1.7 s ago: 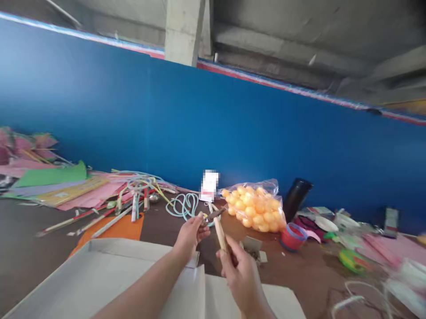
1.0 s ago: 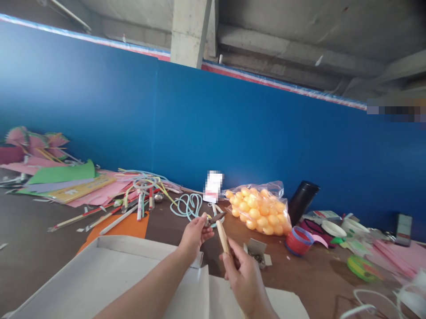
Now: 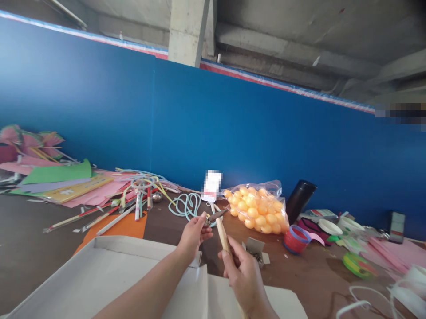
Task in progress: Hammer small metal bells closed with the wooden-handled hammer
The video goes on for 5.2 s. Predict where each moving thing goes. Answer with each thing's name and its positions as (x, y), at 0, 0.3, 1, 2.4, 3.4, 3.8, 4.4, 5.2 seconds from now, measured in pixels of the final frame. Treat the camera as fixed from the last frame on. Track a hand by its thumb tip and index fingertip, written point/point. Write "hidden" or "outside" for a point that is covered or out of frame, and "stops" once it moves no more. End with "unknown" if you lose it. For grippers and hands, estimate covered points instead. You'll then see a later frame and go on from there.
wooden-handled hammer: (224, 241) (224, 242) (224, 242) (225, 241) (229, 258) (228, 274) stops
right hand: (226, 251)/(222, 234) (225, 250)/(221, 235) (225, 252)/(221, 235) (226, 250)/(222, 235) (228, 254)/(225, 243) (248, 247)/(244, 247) (254, 253)/(251, 256) (252, 253)/(251, 256)

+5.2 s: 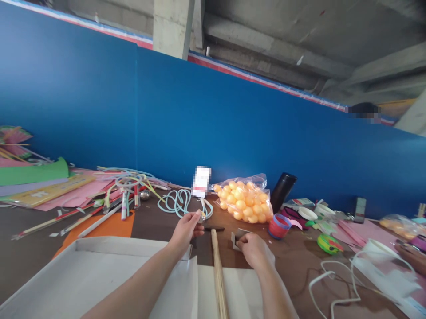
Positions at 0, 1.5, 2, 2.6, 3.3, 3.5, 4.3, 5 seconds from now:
small metal bell: (201, 215) (202, 215) (209, 218) (214, 222) (214, 224) stops
left hand: (201, 211)/(201, 217) (201, 211)/(202, 217) (206, 214)/(208, 216) (211, 221)/(216, 220) (213, 221)/(217, 219) stops
right hand: (240, 242)/(239, 245) (242, 237)/(240, 242) (224, 225)/(224, 226) (221, 228)/(218, 227) (222, 227)/(220, 228) (223, 227)/(222, 229) stops

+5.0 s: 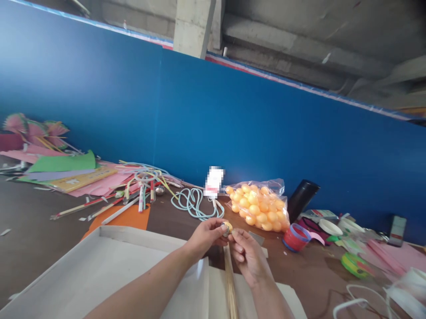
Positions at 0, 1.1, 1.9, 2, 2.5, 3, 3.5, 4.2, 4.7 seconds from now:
wooden-handled hammer: (229, 270) (229, 270) (239, 254) (244, 245) (233, 239) (238, 241) (237, 240) (237, 242) (240, 240)
small metal bell: (227, 229) (228, 228) (216, 216) stops
left hand: (228, 226)/(230, 224) (228, 227)/(231, 223) (214, 214)/(215, 214) (213, 213)/(214, 212) (213, 214)/(213, 213) (214, 213)/(214, 214) (214, 213)/(213, 214) (214, 213)/(214, 213) (214, 212)/(215, 209)
right hand: (237, 231)/(236, 236) (236, 229)/(235, 235) (235, 248)/(235, 243) (238, 242)/(237, 237) (231, 242)/(232, 224) (233, 241)/(233, 225) (234, 240)/(232, 229) (233, 240)/(229, 234) (236, 238)/(233, 230)

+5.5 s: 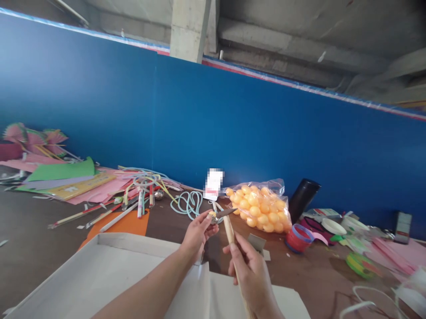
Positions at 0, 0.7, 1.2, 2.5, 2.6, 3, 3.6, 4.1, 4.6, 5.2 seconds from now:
wooden-handled hammer: (232, 243) (230, 244) (244, 241) (236, 244) (243, 242) (231, 243) (230, 243) (239, 244) (226, 270) (218, 272)
left hand: (212, 216)/(212, 211) (212, 215)/(208, 207) (214, 219)/(207, 206) (207, 212)/(213, 214) (206, 211)/(213, 215) (207, 212)/(214, 217) (205, 209)/(213, 218) (203, 209)/(210, 215) (204, 210)/(209, 214) (207, 211)/(210, 216)
right hand: (232, 244)/(231, 230) (233, 243)/(230, 230) (246, 238)/(241, 228) (238, 241)/(233, 229) (244, 240)/(239, 227) (233, 244)/(231, 230) (232, 243)/(231, 230) (238, 240)/(233, 233) (224, 258)/(222, 246) (256, 248)/(253, 249)

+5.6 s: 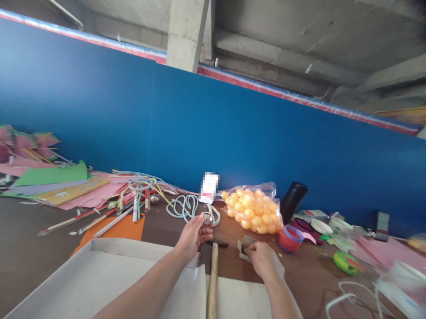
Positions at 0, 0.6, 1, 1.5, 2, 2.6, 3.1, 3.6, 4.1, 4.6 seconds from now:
small metal bell: (208, 218) (209, 219) (209, 219) (209, 219) (215, 224) (220, 230) (222, 233) (223, 235) stops
left hand: (205, 215)/(207, 219) (206, 216)/(209, 220) (206, 215)/(210, 220) (206, 215)/(210, 220) (211, 219)/(217, 223) (216, 226)/(222, 222) (219, 230)/(224, 223) (221, 230)/(225, 234) (222, 230)/(228, 236) (222, 231)/(229, 238)
right hand: (248, 248)/(247, 253) (249, 248)/(247, 254) (248, 236)/(247, 239) (238, 234)/(239, 233) (237, 235)/(237, 230) (239, 236)/(236, 235) (234, 237)/(232, 237) stops

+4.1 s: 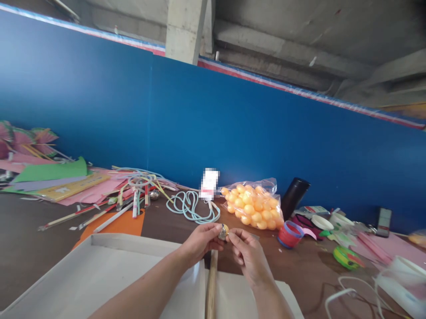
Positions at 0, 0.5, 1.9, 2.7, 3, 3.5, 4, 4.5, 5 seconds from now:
wooden-handled hammer: (213, 269) (213, 269) (213, 269) (213, 269) (213, 269) (213, 269) (225, 264) (227, 243) (230, 241)
small metal bell: (224, 232) (224, 233) (223, 234) (223, 235) (219, 225) (207, 215) stops
left hand: (222, 226)/(228, 232) (222, 227)/(228, 234) (222, 228)/(228, 235) (224, 230)/(230, 239) (216, 220)/(221, 221) (206, 213)/(208, 214) stops
right hand: (232, 233)/(230, 234) (232, 233)/(232, 235) (232, 234)/(232, 236) (230, 236)/(231, 240) (230, 234)/(229, 239) (221, 253)/(220, 248) (219, 254)/(217, 255) (224, 239)/(219, 231) (225, 237)/(219, 234)

